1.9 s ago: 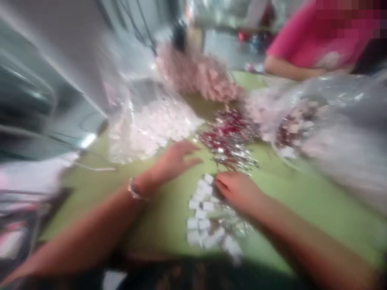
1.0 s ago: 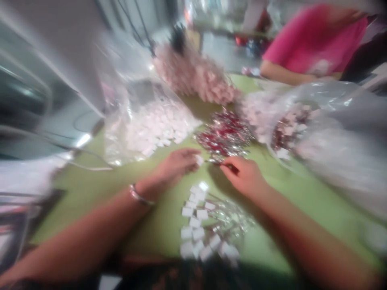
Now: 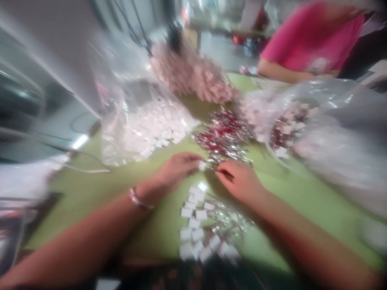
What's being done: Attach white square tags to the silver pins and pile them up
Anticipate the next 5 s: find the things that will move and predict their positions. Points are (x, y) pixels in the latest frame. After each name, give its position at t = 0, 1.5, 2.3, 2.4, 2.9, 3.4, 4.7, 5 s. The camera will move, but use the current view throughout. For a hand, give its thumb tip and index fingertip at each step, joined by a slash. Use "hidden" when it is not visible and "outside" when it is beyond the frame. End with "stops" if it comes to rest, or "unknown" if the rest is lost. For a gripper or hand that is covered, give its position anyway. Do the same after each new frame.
white square tag: hidden hidden (188, 150) (196, 156) (203, 165) (207, 177) hidden hidden
silver pin: hidden hidden (216, 161) (218, 162) (213, 164) (212, 174) hidden hidden
white square tag: hidden hidden hidden hidden hidden hidden (194, 152) (209, 173)
left hand: (204, 163)/(205, 161) (178, 146)/(179, 146) (187, 150)/(188, 145) (193, 155)/(195, 152) (204, 165)/(204, 162) (208, 174)/(208, 175) (195, 155)/(199, 149) (210, 176)/(218, 173)
right hand: (219, 172)/(218, 175) (229, 160)/(226, 160) (222, 159)/(220, 161) (223, 160)/(221, 162) (222, 166)/(221, 171) (217, 178)/(218, 184) (223, 169)/(228, 174) (232, 160)/(231, 163)

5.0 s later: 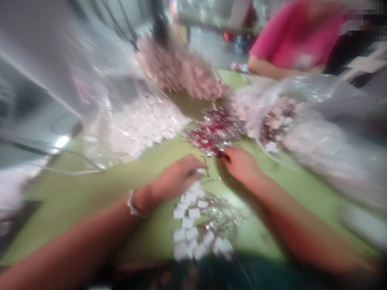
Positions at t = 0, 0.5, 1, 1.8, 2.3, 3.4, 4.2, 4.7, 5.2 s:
white square tag: (201, 171) (190, 157) (191, 161) (200, 172) (197, 177) (197, 183) (197, 183) hidden hidden
silver pin: hidden (215, 159) (216, 172) (206, 169) (205, 179) hidden hidden hidden hidden
white square tag: hidden hidden hidden hidden hidden (197, 165) (198, 165) (201, 173) (201, 172)
silver pin: hidden hidden hidden hidden hidden (233, 138) (206, 169) (207, 173) (207, 173)
left hand: (203, 174)/(210, 170) (190, 155)/(193, 153) (193, 160)/(195, 155) (199, 170)/(199, 168) (174, 145)/(176, 145) (197, 166)/(200, 162) (197, 165)/(200, 161) (201, 175)/(204, 171) (200, 171)/(203, 168)
right hand: (224, 157)/(224, 160) (223, 160)/(222, 165) (224, 177)/(228, 183) (211, 173)/(214, 180) (207, 180)/(209, 187) (239, 138)/(234, 138) (209, 172)/(211, 181) (208, 177)/(212, 185) (207, 174)/(212, 184)

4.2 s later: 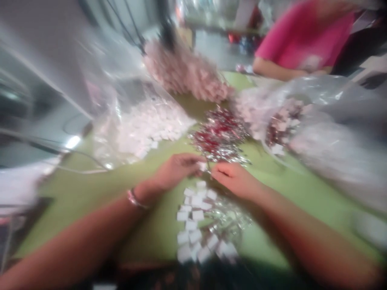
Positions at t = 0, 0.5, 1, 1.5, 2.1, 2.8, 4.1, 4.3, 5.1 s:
white square tag: (203, 167) (205, 175) (206, 173) (206, 194) hidden hidden hidden hidden hidden
white square tag: hidden hidden hidden hidden hidden (196, 163) (198, 188) hidden hidden
silver pin: hidden hidden hidden hidden (220, 155) (206, 166) (205, 187) hidden hidden
left hand: (201, 166)/(204, 162) (205, 177)/(209, 173) (205, 173)/(207, 170) (207, 182)/(205, 186) (155, 148)/(159, 148) (195, 159)/(197, 155) (170, 145)/(179, 140) (170, 145)/(174, 144) (198, 158)/(198, 161)
right hand: (213, 173)/(215, 183) (212, 178)/(216, 187) (211, 175)/(216, 185) (224, 160)/(223, 163) (222, 157)/(223, 161) (213, 168)/(211, 171) (206, 182)/(208, 190) (228, 158)/(228, 163) (220, 167)/(218, 170)

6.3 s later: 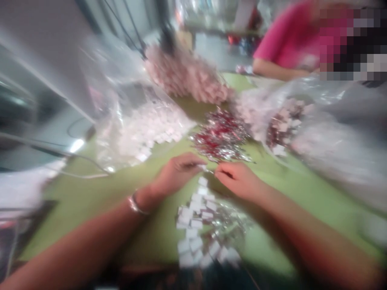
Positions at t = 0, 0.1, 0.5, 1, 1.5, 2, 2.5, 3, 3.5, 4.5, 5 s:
white square tag: hidden hidden hidden hidden hidden hidden (194, 156) (193, 158) (197, 159) (201, 164) (206, 171)
silver pin: hidden hidden hidden hidden hidden (221, 160) (215, 159) (211, 165) (213, 161) (209, 169) (211, 174)
left hand: (203, 169)/(207, 165) (204, 171)/(209, 168) (205, 169)/(210, 168) (207, 171)/(208, 171) (207, 169)/(210, 165) (180, 147)/(180, 151) (195, 156)/(197, 152) (195, 159)/(196, 150) (198, 156)/(199, 156) (201, 164)/(203, 161) (205, 174)/(206, 170)
right hand: (218, 174)/(218, 182) (218, 177)/(219, 185) (218, 174)/(220, 183) (219, 176)/(220, 184) (214, 174)/(217, 182) (225, 162)/(223, 166) (223, 162)/(220, 163) (218, 168)/(215, 170) (220, 163)/(215, 163) (218, 172)/(219, 182) (216, 175)/(216, 184)

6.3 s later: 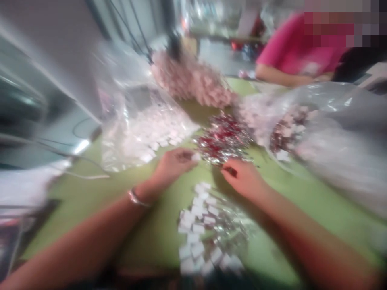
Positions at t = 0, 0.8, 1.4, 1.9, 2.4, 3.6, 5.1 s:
white square tag: (196, 158) (202, 167) (207, 174) (207, 177) (202, 188) hidden hidden
silver pin: (220, 167) (214, 168) (214, 176) (213, 178) hidden hidden hidden
white square tag: hidden hidden hidden hidden hidden (201, 167) (207, 178)
silver pin: hidden hidden hidden hidden (218, 163) (212, 170) (220, 187)
left hand: (199, 162)/(196, 157) (203, 172)/(205, 165) (205, 178)/(209, 171) (205, 181)/(210, 176) unknown
right hand: (225, 170)/(223, 174) (222, 171)/(220, 173) (217, 177)/(219, 184) (216, 179)/(217, 186) (219, 166)/(219, 166) (220, 174)/(217, 178) (221, 163)/(219, 159)

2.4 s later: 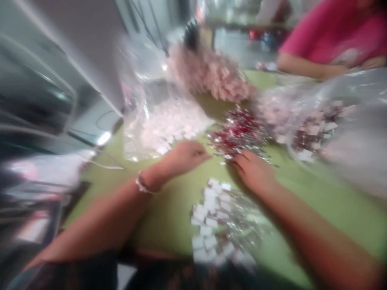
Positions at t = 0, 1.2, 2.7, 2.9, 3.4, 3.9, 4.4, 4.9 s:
white square tag: hidden (214, 162) (220, 173) (220, 173) (220, 173) (220, 173) hidden hidden
silver pin: (230, 160) (225, 166) (233, 184) (233, 184) hidden hidden hidden hidden
white square tag: hidden hidden hidden hidden hidden (206, 154) (217, 165) (220, 169)
silver pin: hidden hidden hidden hidden (232, 164) (229, 165) (225, 171) (226, 173)
right hand: (233, 162)/(233, 162) (234, 170)/(231, 174) (235, 159)/(232, 155) (235, 160)/(234, 160) (237, 168)/(232, 168) (235, 170)/(230, 172) (232, 171)/(230, 179) (232, 173)/(232, 179)

